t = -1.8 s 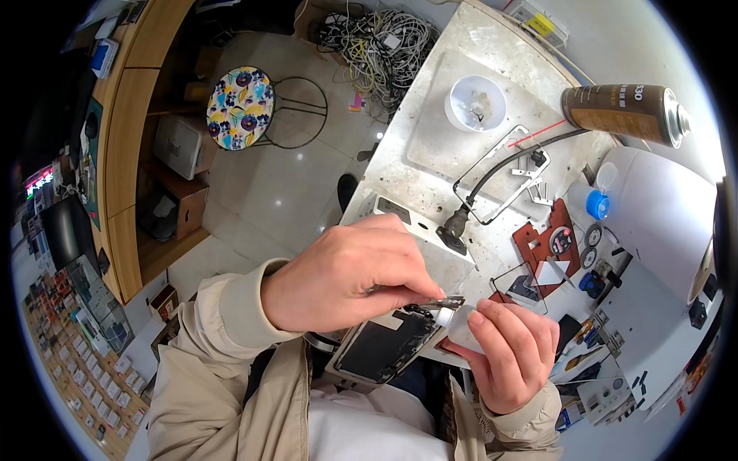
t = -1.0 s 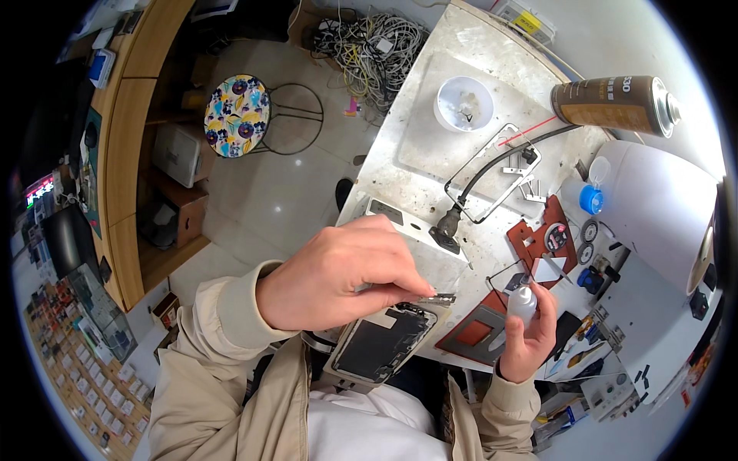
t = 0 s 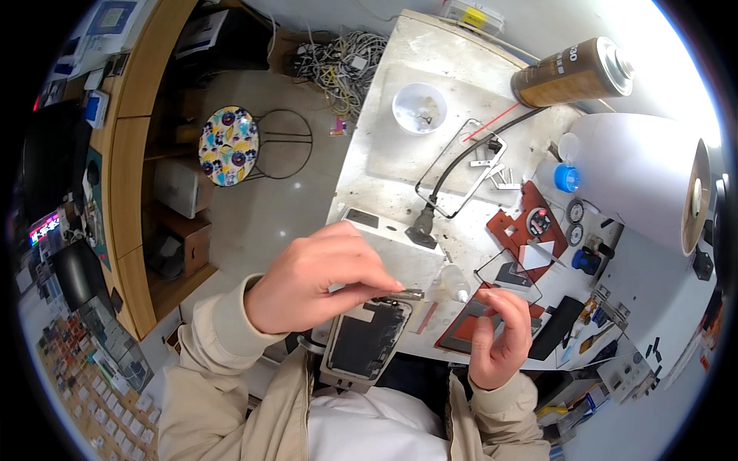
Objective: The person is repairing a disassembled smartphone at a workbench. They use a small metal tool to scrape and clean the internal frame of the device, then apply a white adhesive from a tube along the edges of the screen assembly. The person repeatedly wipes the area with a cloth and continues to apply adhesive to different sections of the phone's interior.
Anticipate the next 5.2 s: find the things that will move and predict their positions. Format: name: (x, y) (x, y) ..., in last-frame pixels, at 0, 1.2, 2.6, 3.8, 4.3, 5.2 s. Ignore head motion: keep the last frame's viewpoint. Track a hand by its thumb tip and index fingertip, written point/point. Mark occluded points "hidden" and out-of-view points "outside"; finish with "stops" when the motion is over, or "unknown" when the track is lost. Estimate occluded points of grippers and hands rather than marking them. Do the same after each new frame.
thin metal razor blade: (406, 294) (480, 312) hidden hidden hidden hidden
left hand: (376, 296)/(394, 287) (294, 282)/(301, 293) (266, 176)/(248, 172) (261, 320)/(261, 306) (268, 335)/(269, 323) (261, 324)/(265, 313)
right hand: (474, 324)/(488, 296) (482, 319)/(486, 308) (327, 393)/(315, 379) (218, 393)/(215, 395) (229, 406)/(228, 406) (215, 396)/(210, 392)

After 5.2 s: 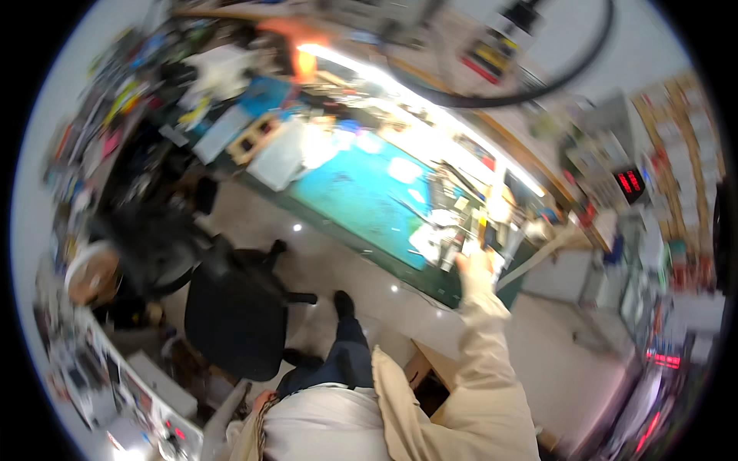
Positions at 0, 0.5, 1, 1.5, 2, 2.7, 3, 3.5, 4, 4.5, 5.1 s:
left hand: (275, 389)/(277, 388) (298, 399)/(302, 397) (265, 451)/(265, 447) (196, 455)/(195, 455) (174, 453)/(175, 455) stops
right hand: (458, 256)/(468, 259) (323, 313)/(317, 297) (159, 441)/(157, 449) (146, 434)/(153, 445) stops

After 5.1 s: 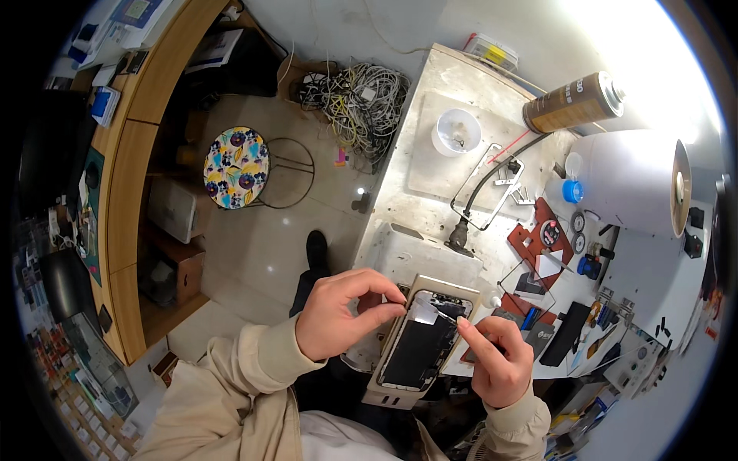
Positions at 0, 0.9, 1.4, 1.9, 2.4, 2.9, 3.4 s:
slim metal scraper knife: (452, 319) (464, 324) (471, 325) stops
left hand: (399, 312)/(398, 299) (410, 361)/(423, 322) (418, 356)/(420, 316) (411, 347)/(424, 316) (398, 343)/(423, 316) stops
right hand: (483, 351)/(461, 323) (484, 337)/(474, 328) (490, 336)/(481, 331) stops

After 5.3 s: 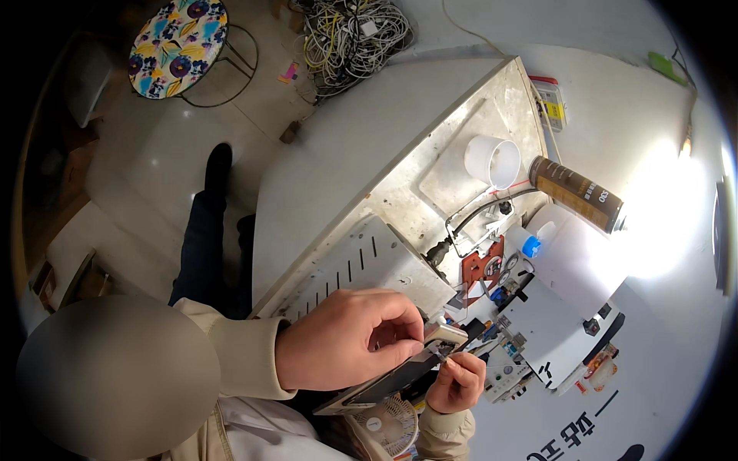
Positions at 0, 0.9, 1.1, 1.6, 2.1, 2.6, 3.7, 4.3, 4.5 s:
slim metal scraper knife: (442, 357) (438, 359) (432, 355) (433, 354) (443, 358) (466, 367) (435, 334) (434, 328) (430, 329)
left hand: (415, 350)/(414, 335) (415, 346)/(409, 333) (408, 345)/(413, 331) (389, 332)/(398, 324) (385, 320)/(394, 313) (390, 308)/(402, 309) (364, 252)/(363, 250) (325, 250)/(341, 236) (266, 251)/(280, 236)
right hand: (441, 363)/(447, 362) (437, 362)/(441, 362) (436, 362)/(438, 358) (424, 364)/(428, 351) (414, 362)/(424, 352) (436, 366)/(454, 360) (419, 335)/(425, 333) (415, 330)/(423, 327) (436, 339)/(454, 346)

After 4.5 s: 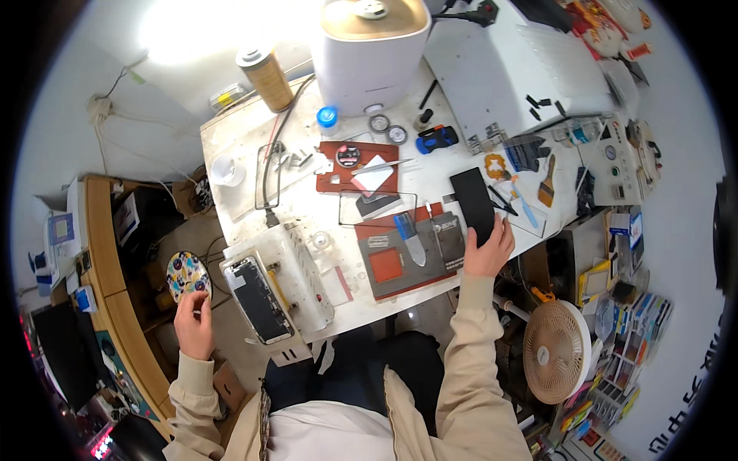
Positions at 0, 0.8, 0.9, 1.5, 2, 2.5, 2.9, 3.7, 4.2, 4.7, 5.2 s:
slim metal scraper knife: (436, 234) (436, 234) (436, 234) (388, 244) (293, 251) (281, 271) (279, 268) (287, 267) (294, 264) (304, 263) (303, 263)
black rectangular phone screen panel: (475, 205) (473, 225) (474, 211) stops
left hand: (206, 301)/(205, 293) (211, 293)/(216, 293) (213, 295)/(216, 290) (240, 297)/(235, 285) (266, 341)/(257, 327) (275, 331)/(282, 324) (254, 313)/(255, 304) (256, 288)/(252, 285) (247, 279)/(251, 275) stops
right hand: (470, 231)/(491, 216) (484, 238)/(493, 229) (467, 233)/(476, 228) (404, 261)/(387, 247) (322, 261)/(291, 252) (316, 270)/(279, 265) (312, 268)/(271, 264) (305, 261)/(288, 263) (308, 262)/(298, 263) (321, 260)/(308, 261) (317, 261)/(309, 261)

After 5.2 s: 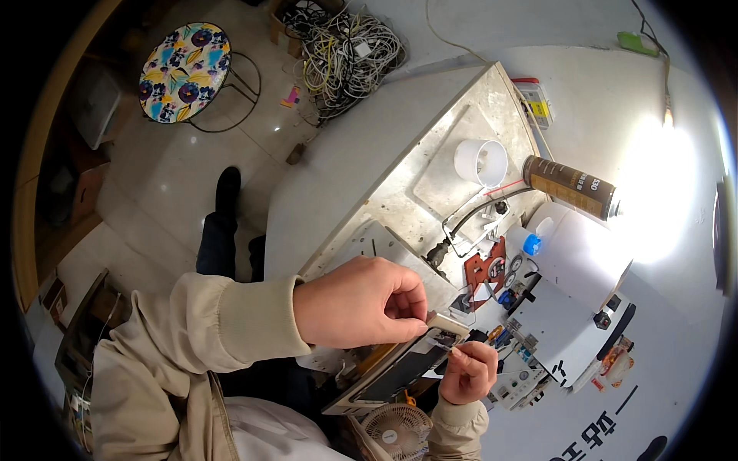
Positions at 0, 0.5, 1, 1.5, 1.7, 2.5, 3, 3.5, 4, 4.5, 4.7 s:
small translucent squeeze bottle with white nozzle: (440, 313) (440, 313) (440, 313) (440, 313) (440, 313) (440, 313) (440, 313) (437, 306) (434, 298) (383, 336) (383, 328)
slim metal scraper knife: (446, 347) (446, 348) (445, 348) (446, 348) (445, 349) (420, 334) (424, 324) (428, 337) (419, 334) stops
left hand: (422, 334)/(414, 324) (420, 333)/(411, 325) (420, 332)/(410, 324) (419, 332)/(409, 324) (417, 332)/(410, 324) (462, 275)/(489, 279) (474, 297)/(476, 303) (453, 273)/(459, 298) (440, 307)/(453, 309) (340, 335)/(414, 320) (340, 331)/(411, 323)
right hand: (448, 350)/(452, 352) (447, 350)/(452, 353) (448, 349)/(452, 354) (447, 350)/(452, 354) (446, 351)/(451, 354) (433, 349)/(437, 343) (410, 347)/(421, 339) (416, 349)/(424, 347) (424, 348)/(432, 346) (430, 344)/(437, 343) (431, 344)/(438, 343)

